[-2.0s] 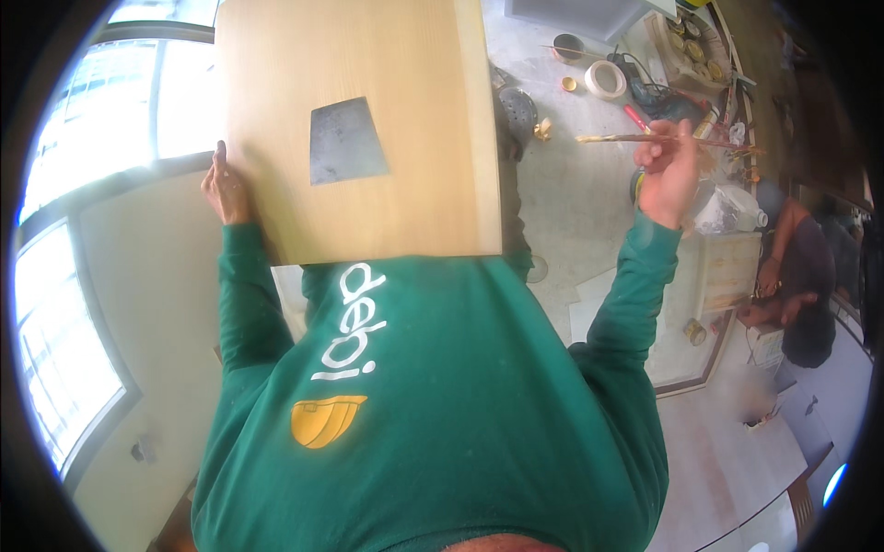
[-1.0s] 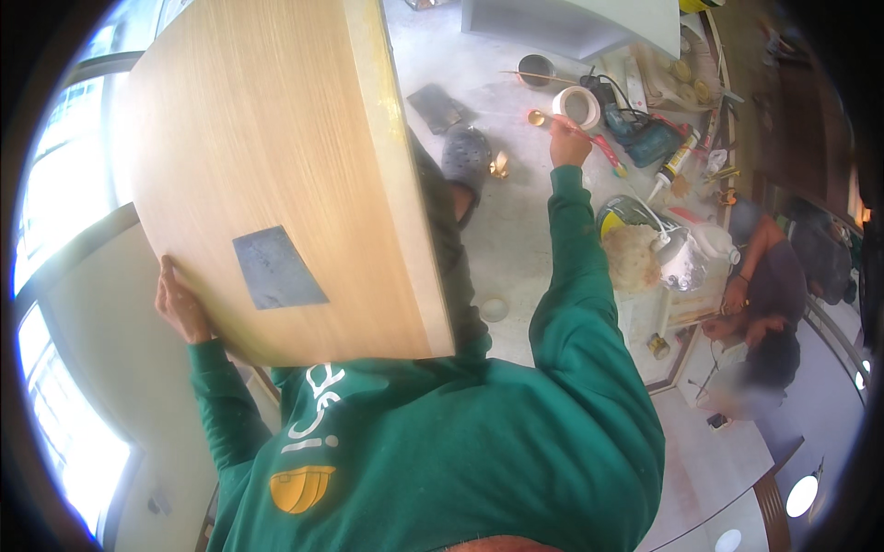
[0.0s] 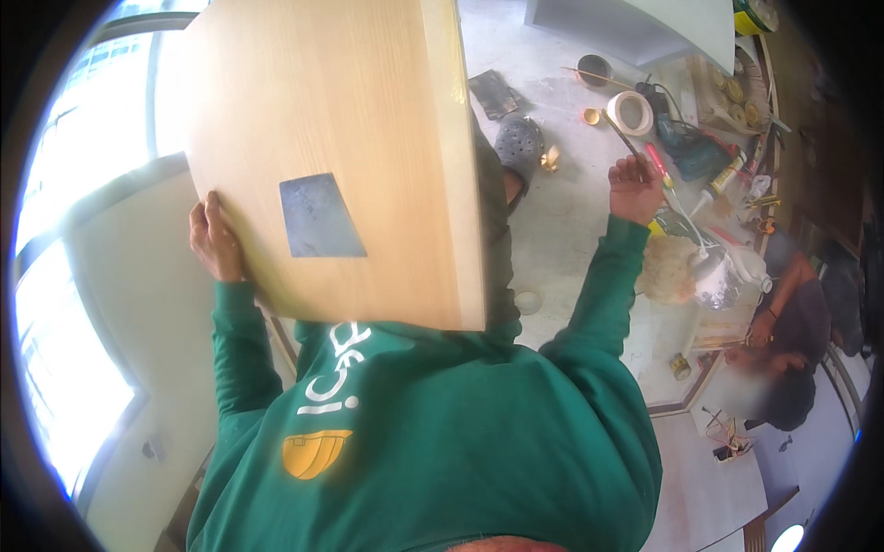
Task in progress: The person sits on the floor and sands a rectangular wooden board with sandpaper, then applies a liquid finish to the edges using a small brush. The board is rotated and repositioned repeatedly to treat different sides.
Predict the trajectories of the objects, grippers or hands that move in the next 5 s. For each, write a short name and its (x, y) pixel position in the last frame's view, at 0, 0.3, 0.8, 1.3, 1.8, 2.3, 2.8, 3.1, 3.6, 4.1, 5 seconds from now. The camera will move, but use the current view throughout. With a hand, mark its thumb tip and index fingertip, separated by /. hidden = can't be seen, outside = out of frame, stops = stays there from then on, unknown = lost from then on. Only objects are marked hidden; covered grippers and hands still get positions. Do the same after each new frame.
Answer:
rectangular wooden board: (338, 163) (338, 170) (352, 182) (355, 184) (354, 184) (346, 159) (327, 136) (325, 138) (324, 135) (324, 136) (309, 135)
long reddish-brown brush: (638, 160) (628, 213) (633, 214) (630, 223) (631, 222) (649, 153) (619, 160) (627, 135) (624, 114) (615, 88) (642, 132)
left hand: (209, 195)/(212, 197) (212, 194)/(215, 198) (213, 193)/(219, 198) (213, 193)/(219, 196) (213, 193)/(220, 198) (221, 211)/(215, 191) (206, 208)/(217, 210) (204, 210)/(213, 209) (204, 212)/(211, 209) (204, 217)/(210, 214) (204, 231)/(215, 232)
right hand: (652, 167)/(638, 157) (657, 219)/(632, 195) (637, 216)/(615, 188) (627, 215)/(606, 189) (624, 221)/(602, 196) (670, 172)/(657, 157) (622, 145)/(612, 142) (631, 125)/(620, 122) (627, 97)/(616, 95) (619, 76)/(607, 83) (641, 112)/(635, 111)

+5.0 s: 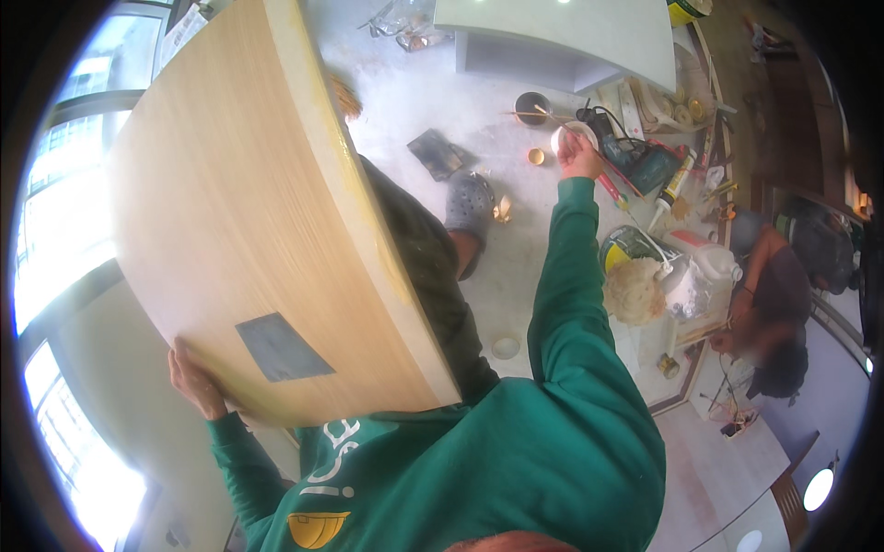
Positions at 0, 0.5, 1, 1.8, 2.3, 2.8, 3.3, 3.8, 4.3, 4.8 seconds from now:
long reddish-brown brush: (586, 155) (577, 165) (576, 166) (573, 168) (568, 158) (567, 164) (536, 191) (546, 190) (573, 168) (576, 164)
left hand: (175, 343)/(186, 340) (155, 361)/(157, 347) (89, 280)/(69, 249) (130, 236)/(105, 196) (139, 232)/(114, 195) (147, 234)/(132, 208) (142, 250)/(127, 225) (146, 240)/(134, 217) (164, 238)/(153, 216) (169, 237)/(158, 216)
right hand: (582, 134)/(576, 134) (580, 153)/(568, 151) (579, 156)/(570, 155) (578, 155)/(566, 161) (576, 152)/(565, 157) (532, 165)/(531, 158) (512, 192)/(501, 182) (549, 196)/(555, 178) (571, 181)/(588, 171) (575, 175)/(590, 166)

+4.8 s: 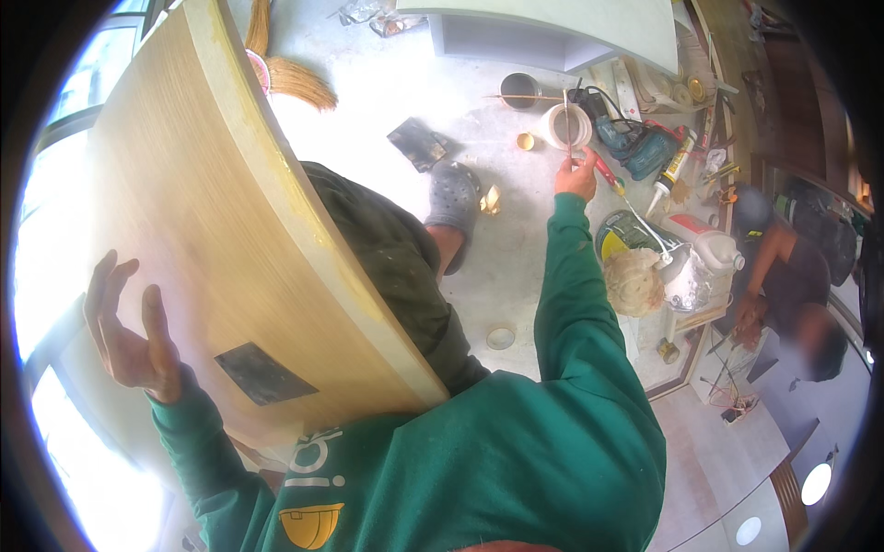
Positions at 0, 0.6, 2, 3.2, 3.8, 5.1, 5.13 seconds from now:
rectangular wooden board: (228, 255) (228, 255) (228, 255) (228, 255) (228, 255) (265, 262) (267, 257)
long reddish-brown brush: (569, 146) (576, 157) (593, 140) (541, 120) (528, 136) stops
thin light wooden brush: (526, 97) (528, 97) (598, 154) (567, 127) (564, 149) (546, 138) (522, 135)
left hand: (137, 279)/(122, 260) (144, 277)/(129, 261) (126, 311)/(115, 297) (132, 319)/(122, 308) (131, 316)/(120, 305) (133, 327)/(126, 305) (134, 323)/(128, 300)
right hand: (568, 158)/(584, 148) (527, 103)/(531, 104) (587, 160)/(589, 165) (560, 137)/(569, 131) (573, 140)/(563, 142) (602, 139)/(578, 133) (603, 133)/(573, 127)

